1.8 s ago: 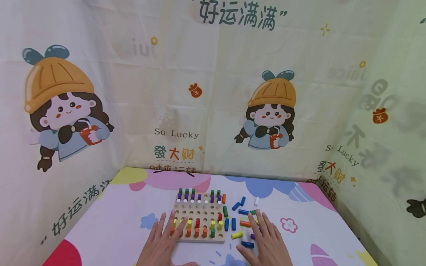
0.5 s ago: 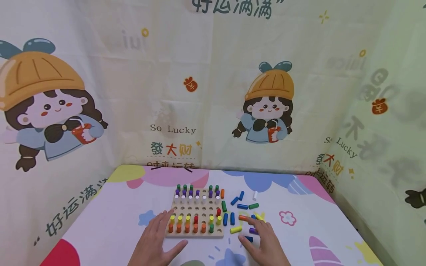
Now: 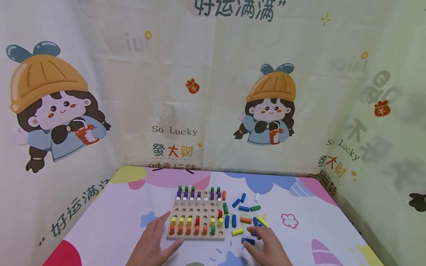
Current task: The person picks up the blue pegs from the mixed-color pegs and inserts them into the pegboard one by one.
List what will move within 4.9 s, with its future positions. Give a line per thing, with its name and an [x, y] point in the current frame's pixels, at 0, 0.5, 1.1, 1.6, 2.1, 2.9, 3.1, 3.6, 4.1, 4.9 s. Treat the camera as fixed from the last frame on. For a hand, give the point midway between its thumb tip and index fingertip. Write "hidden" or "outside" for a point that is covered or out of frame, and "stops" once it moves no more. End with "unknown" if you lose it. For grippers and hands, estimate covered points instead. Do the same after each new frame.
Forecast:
blue peg: [248, 241] [248, 241] [248, 241] [248, 242] [248, 241] [239, 224] [235, 220] [225, 217] [215, 214] [204, 211]
right hand: [243, 240] [244, 243] [247, 247] [248, 248] [248, 247] [239, 228] [234, 226] [225, 222] [217, 219] [205, 216]

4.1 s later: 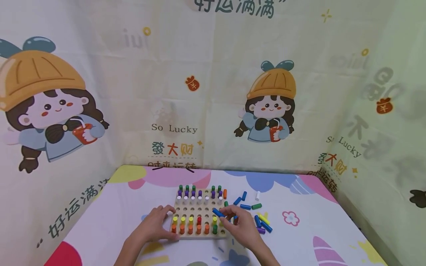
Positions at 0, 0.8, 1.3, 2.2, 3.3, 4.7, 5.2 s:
blue peg: [218, 213] [207, 210] [203, 210] [194, 207] [184, 206] [180, 208] [179, 208]
right hand: [219, 218] [207, 215] [202, 215] [193, 212] [185, 210] [181, 210] [179, 207]

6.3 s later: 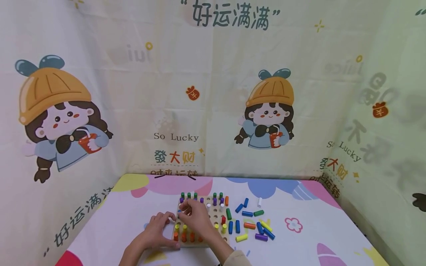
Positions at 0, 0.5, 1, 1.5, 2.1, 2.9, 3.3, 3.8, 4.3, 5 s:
right hand: [178, 214] [178, 218] [176, 223] [179, 227] [188, 231] [206, 238] [215, 238] [225, 236] [233, 235] [237, 233]

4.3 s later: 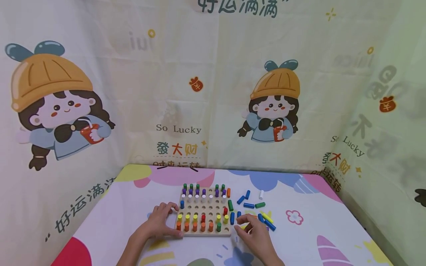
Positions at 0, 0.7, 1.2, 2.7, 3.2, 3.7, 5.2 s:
blue peg: [239, 216] [239, 216] [239, 218] [240, 216] [238, 213] [234, 209] [215, 206]
right hand: [235, 227] [239, 225] [239, 224] [242, 222] [239, 218] [236, 215] [216, 210]

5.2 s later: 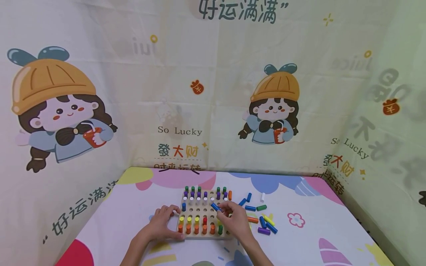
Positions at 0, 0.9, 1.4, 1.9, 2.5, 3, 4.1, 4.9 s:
blue peg: [216, 208] [205, 208] [200, 208] [197, 208] [193, 209] [192, 209] stops
right hand: [217, 212] [205, 213] [200, 212] [197, 212] [194, 212] [191, 208] [191, 211] [196, 217]

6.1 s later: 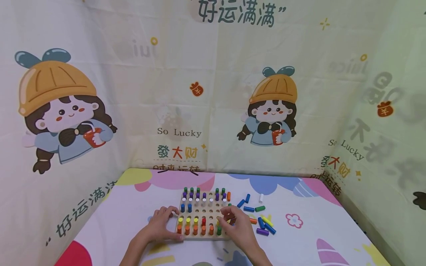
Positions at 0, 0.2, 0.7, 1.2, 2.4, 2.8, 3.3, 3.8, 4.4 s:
blue peg: [232, 220] [232, 220] [232, 220] [232, 220] [234, 220] [233, 220] [233, 218] [231, 212] [225, 209]
right hand: [218, 218] [222, 218] [229, 221] [232, 224] [232, 227] [235, 227] [235, 224] [233, 219] [225, 216]

